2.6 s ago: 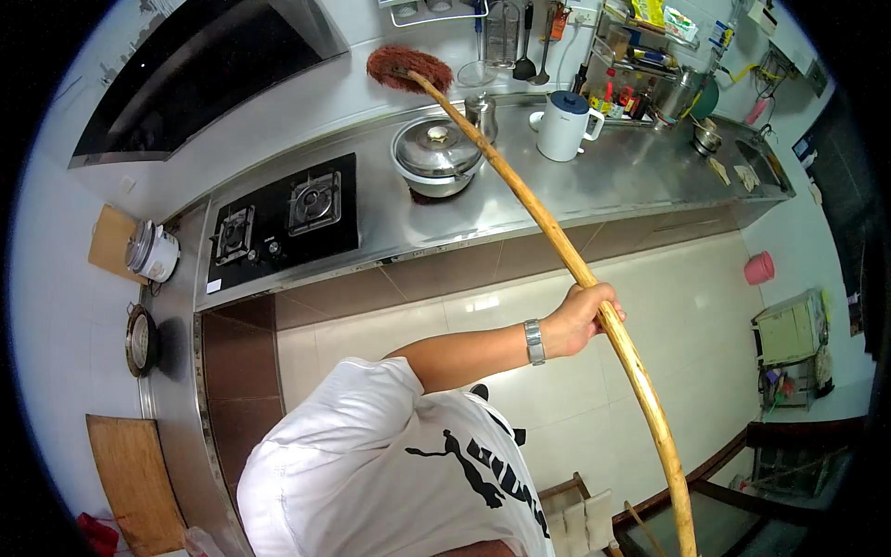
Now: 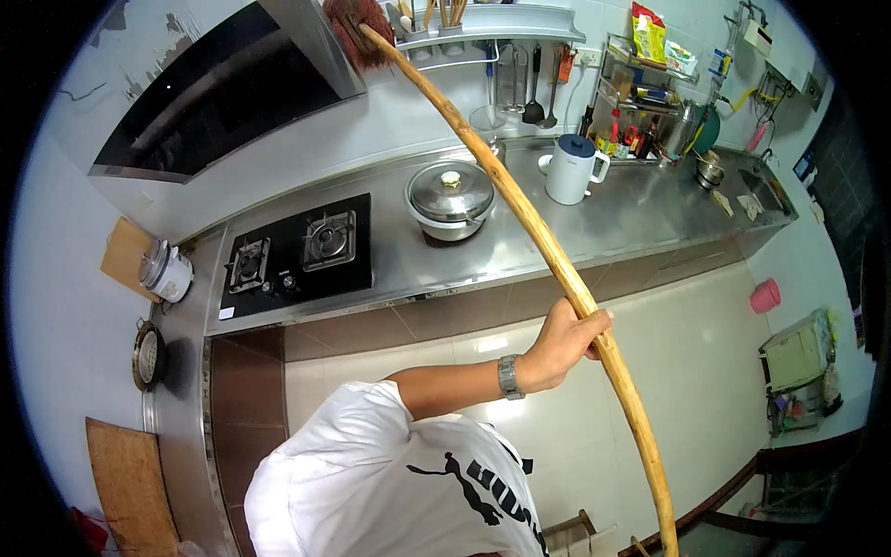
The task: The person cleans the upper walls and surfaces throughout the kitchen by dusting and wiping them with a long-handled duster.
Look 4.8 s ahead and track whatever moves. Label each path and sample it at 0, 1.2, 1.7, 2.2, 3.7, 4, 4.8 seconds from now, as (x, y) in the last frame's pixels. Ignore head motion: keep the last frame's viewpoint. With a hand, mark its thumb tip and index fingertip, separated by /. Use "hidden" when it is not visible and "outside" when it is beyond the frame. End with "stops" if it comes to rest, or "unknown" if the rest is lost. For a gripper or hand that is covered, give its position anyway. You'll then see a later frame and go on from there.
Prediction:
long wooden-handled duster with red mop head: hidden (559, 136) (577, 137) (515, 193) (603, 224) (602, 217) (660, 193)

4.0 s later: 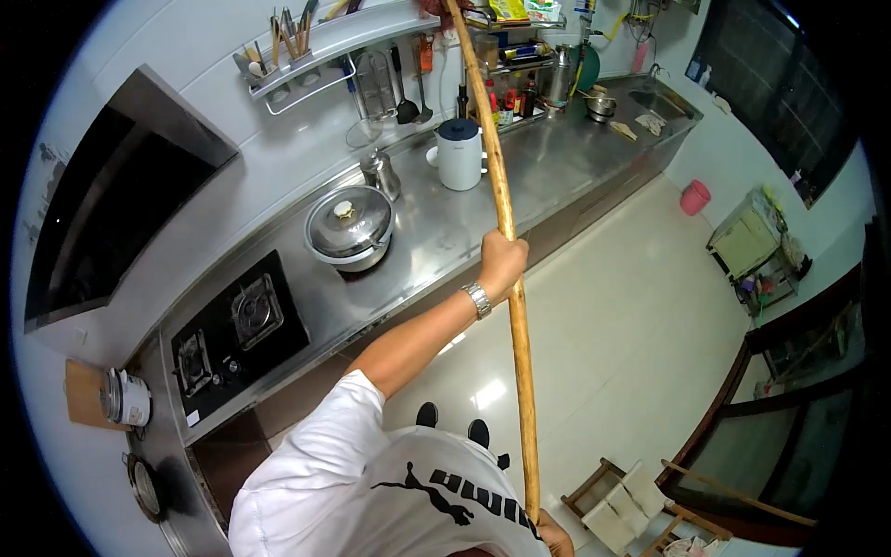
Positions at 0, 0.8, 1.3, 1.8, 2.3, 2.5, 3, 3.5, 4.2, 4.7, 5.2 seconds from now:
long wooden-handled duster with red mop head: (501, 198) (551, 160) (562, 247) (456, 362) (253, 444) (202, 451) (141, 483) (138, 528) outside outside outside
left hand: (521, 244)/(517, 249) (559, 200)/(549, 208) (485, 373)/(480, 373) (375, 498)/(362, 495) outside outside outside outside outside outside outside
right hand: (521, 528)/(518, 521) (544, 368)/(556, 339) (567, 263)/(537, 246) (428, 370)/(431, 388) (187, 496)/(197, 496) (154, 541)/(159, 536) (135, 547)/(138, 543) (126, 545)/(122, 538) unknown

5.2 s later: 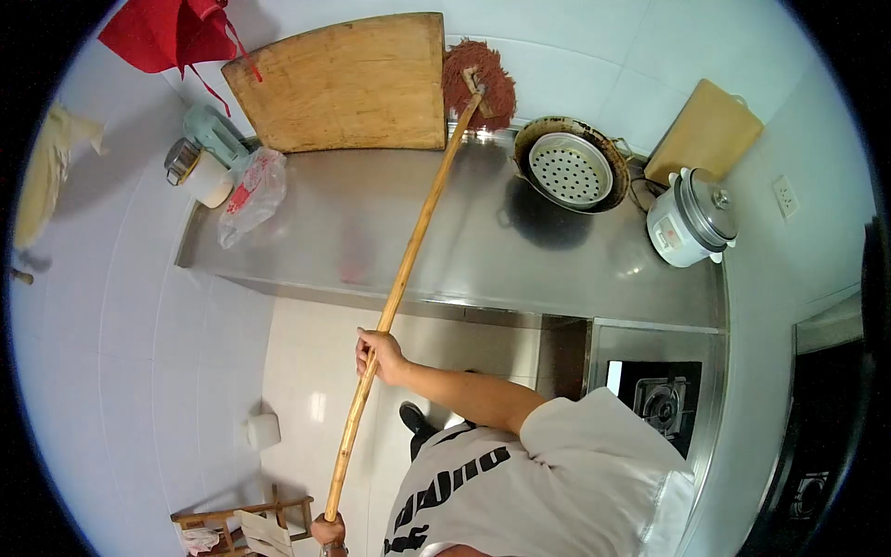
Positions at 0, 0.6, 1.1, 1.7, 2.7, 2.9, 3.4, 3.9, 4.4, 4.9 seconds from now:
long wooden-handled duster with red mop head: (406, 267) (412, 274) (491, 246) (526, 259) (409, 241) (470, 228) (621, 216) (619, 183) (378, 221) (291, 235)
left hand: (335, 510)/(332, 517) (316, 513)/(320, 521) (332, 449)/(326, 458) (332, 432)/(324, 440) (322, 484)/(314, 489) (340, 448)/(329, 449) (433, 373)/(406, 373) (421, 329)/(389, 332) (320, 468)/(310, 476) (377, 495)/(377, 500)
right hand: (361, 328)/(365, 347) (366, 329)/(376, 346) (460, 254)/(463, 278) (513, 245)/(513, 265) (365, 293)/(371, 314) (441, 231)/(442, 254) (650, 157)/(643, 174) (652, 133)/(649, 147) (329, 253)/(338, 275) (274, 309)/(288, 321)

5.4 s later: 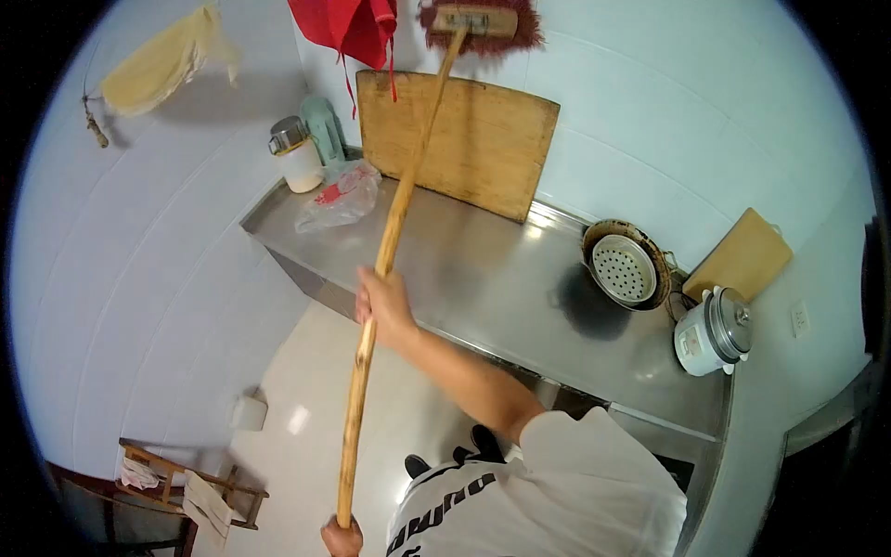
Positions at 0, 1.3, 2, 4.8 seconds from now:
long wooden-handled duster with red mop head: (386, 256) (550, 201) (705, 286) (526, 215)
left hand: (349, 518)/(346, 524) (407, 453)/(399, 460) (483, 395)/(472, 395) (392, 492)/(393, 498)
right hand: (357, 282)/(365, 300) (552, 184)/(544, 199) (748, 247)/(731, 237) (514, 216)/(513, 232)

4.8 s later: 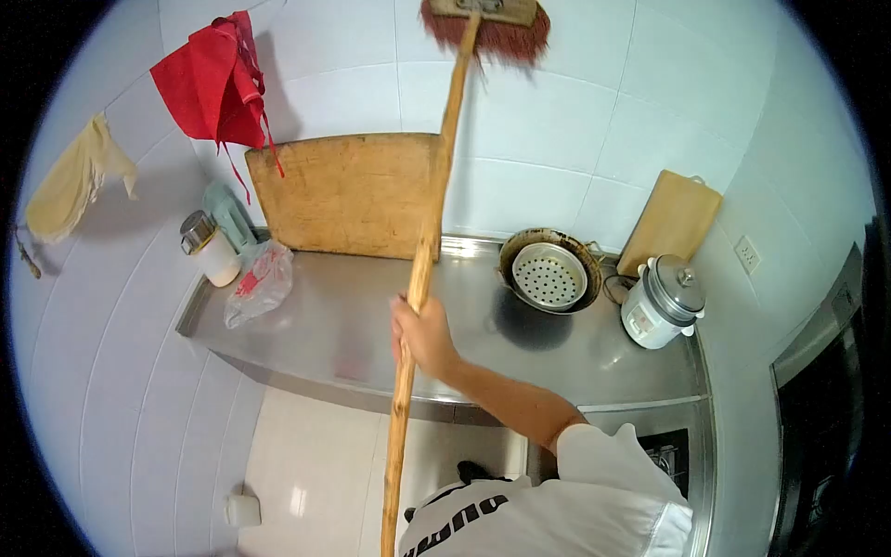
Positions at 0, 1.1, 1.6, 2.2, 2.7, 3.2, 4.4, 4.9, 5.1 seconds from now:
long wooden-handled duster with red mop head: (423, 265) (264, 185) (305, 182) (357, 180) (400, 99) (635, 142) (287, 168) (196, 254) (177, 287)
left hand: (393, 554)/outside (328, 512)/(350, 520) unknown
right hand: (393, 284)/(397, 300) (250, 119)/(261, 132) unknown

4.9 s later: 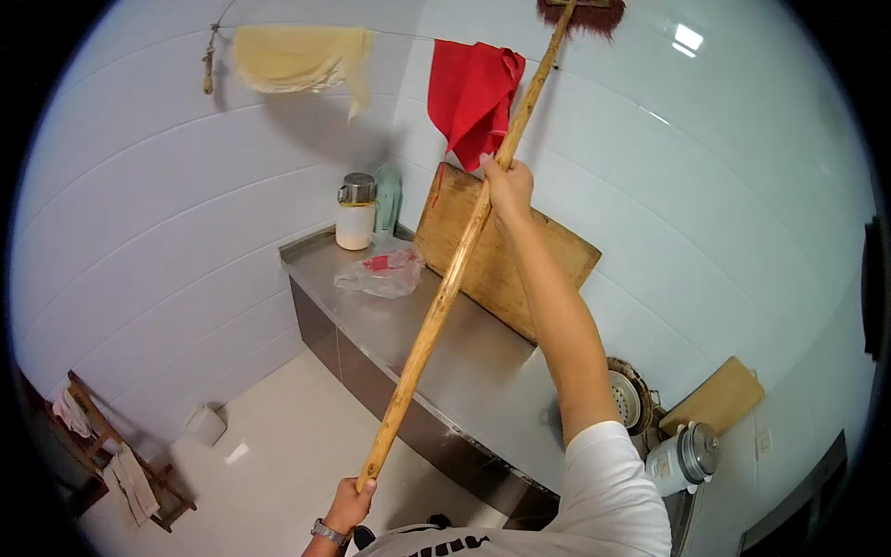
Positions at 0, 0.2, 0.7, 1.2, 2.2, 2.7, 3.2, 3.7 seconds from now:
long wooden-handled duster with red mop head: (473, 230) (449, 239) (459, 220) (513, 186) (528, 155) (535, 142) (488, 65) (502, 33)
left hand: (375, 479)/(366, 502) (368, 477)/(355, 496) (443, 405)/(437, 420) (539, 316)/(533, 330) unknown
right hand: (483, 156)/(490, 167) (441, 204)/(442, 209) (451, 371)/(438, 370) (513, 428)/(501, 418) unknown

